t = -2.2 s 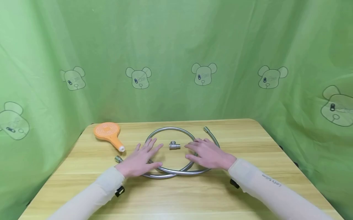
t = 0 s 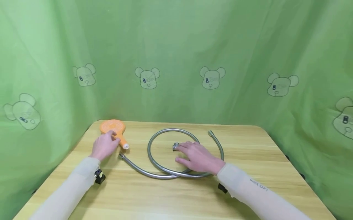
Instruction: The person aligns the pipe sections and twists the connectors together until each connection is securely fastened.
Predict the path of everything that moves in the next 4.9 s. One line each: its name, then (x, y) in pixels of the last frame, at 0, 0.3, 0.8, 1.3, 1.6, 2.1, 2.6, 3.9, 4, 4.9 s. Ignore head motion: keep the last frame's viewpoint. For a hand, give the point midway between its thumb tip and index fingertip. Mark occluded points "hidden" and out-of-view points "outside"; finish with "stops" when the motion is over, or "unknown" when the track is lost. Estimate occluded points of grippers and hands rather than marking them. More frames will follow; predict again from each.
right hand: (184, 153) (183, 154) (182, 154) (179, 154) (178, 154) (176, 155) (171, 155) (144, 158) (143, 159) (140, 161)

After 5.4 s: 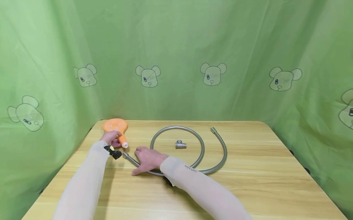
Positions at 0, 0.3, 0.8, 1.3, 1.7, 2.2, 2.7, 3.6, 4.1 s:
orange shower head: (117, 128) (117, 128) (117, 128) (117, 128) (117, 129) (117, 129) (116, 129) (110, 124) (110, 124)

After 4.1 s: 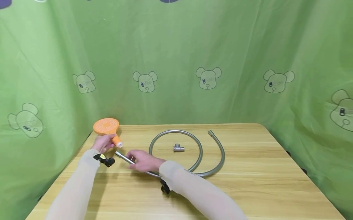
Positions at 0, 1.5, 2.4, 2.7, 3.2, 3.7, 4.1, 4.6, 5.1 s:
orange shower head: (108, 129) (106, 130) (106, 130) (104, 130) (102, 129) stops
right hand: (137, 163) (138, 154) (137, 150) (136, 150) (133, 149) stops

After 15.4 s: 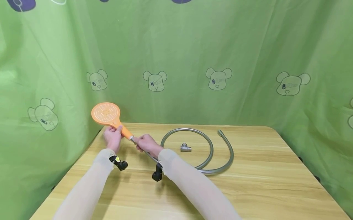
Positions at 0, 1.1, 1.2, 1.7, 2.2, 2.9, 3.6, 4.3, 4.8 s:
orange shower head: (109, 117) (108, 116) (109, 116) (108, 116) (107, 115) (107, 114) (107, 111) stops

